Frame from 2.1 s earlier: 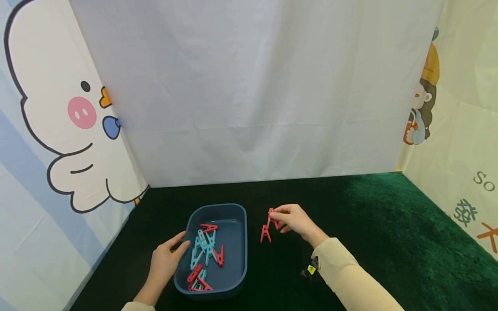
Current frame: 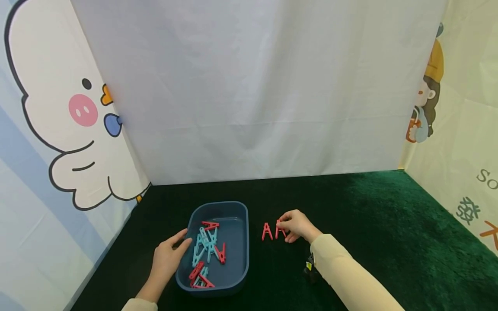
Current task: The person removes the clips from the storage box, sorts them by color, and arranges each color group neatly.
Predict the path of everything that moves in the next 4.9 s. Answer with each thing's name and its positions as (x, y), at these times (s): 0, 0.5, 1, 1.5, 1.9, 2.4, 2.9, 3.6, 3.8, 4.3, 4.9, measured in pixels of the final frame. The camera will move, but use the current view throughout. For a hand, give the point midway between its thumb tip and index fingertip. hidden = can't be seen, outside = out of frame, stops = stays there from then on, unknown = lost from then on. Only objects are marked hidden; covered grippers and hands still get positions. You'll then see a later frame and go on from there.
right hand: (273, 219) (273, 219) (274, 213) (267, 205) (256, 201) (241, 202) (231, 207) (219, 223) (215, 228) (210, 239) (206, 257)

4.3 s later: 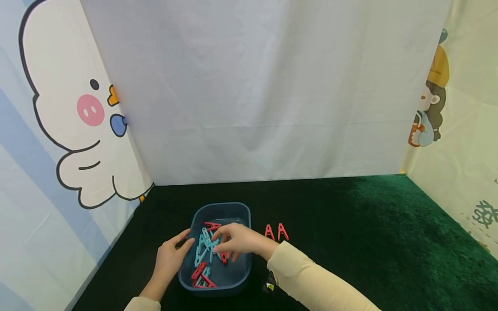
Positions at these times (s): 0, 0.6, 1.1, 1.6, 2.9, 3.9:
red plastic clothes clip: (207, 282) (207, 282) (205, 282) (205, 281) (212, 262) (232, 239)
right hand: (212, 240) (209, 257) (206, 274) (207, 276) (209, 253) (228, 232)

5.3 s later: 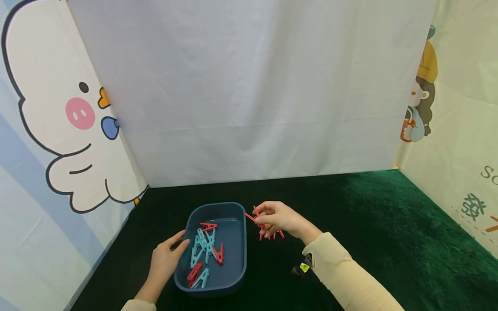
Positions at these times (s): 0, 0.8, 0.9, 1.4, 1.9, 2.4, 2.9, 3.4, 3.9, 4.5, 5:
red plastic clothes clip: (258, 219) (270, 215) (271, 215) (276, 214) (278, 215) (281, 216) (283, 216) (287, 219) (289, 223) (291, 227) (290, 228)
right hand: (252, 213) (266, 210) (268, 210) (272, 211) (274, 209) (275, 209) (279, 205) (281, 210) (284, 214) stops

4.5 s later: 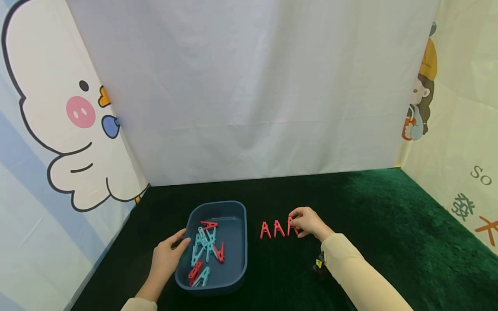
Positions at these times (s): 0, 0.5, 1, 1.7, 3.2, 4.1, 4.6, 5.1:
right hand: (285, 216) (285, 216) (283, 206) (255, 194) (198, 250) (191, 263) (193, 272) (193, 267)

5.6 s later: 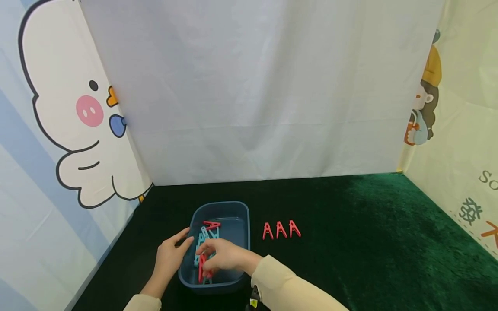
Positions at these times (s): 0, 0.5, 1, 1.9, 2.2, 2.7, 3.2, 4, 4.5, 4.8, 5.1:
red plastic clothes clip: (202, 266) (210, 254) (222, 241) (245, 224) (252, 219) (260, 216) (271, 213) (285, 212) (293, 213) (299, 215) (303, 217)
right hand: (200, 255) (206, 244) (218, 232) (240, 216) (247, 212) (255, 208) (264, 205) (277, 203) (286, 205) (293, 208) (295, 209)

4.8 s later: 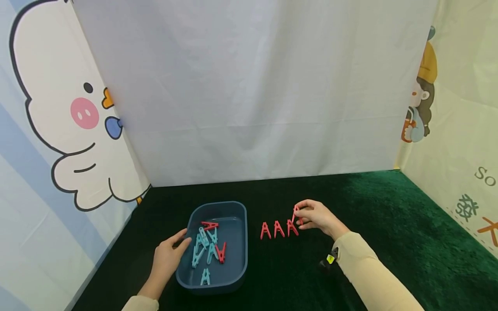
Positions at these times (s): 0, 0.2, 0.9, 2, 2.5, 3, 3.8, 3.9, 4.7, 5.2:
red plastic clothes clip: (296, 214) (300, 216) (304, 219) (304, 224) stops
right hand: (290, 207) (293, 208) (296, 212) (296, 216) (299, 215) (293, 201) (249, 205) (247, 206) (221, 225) (213, 237)

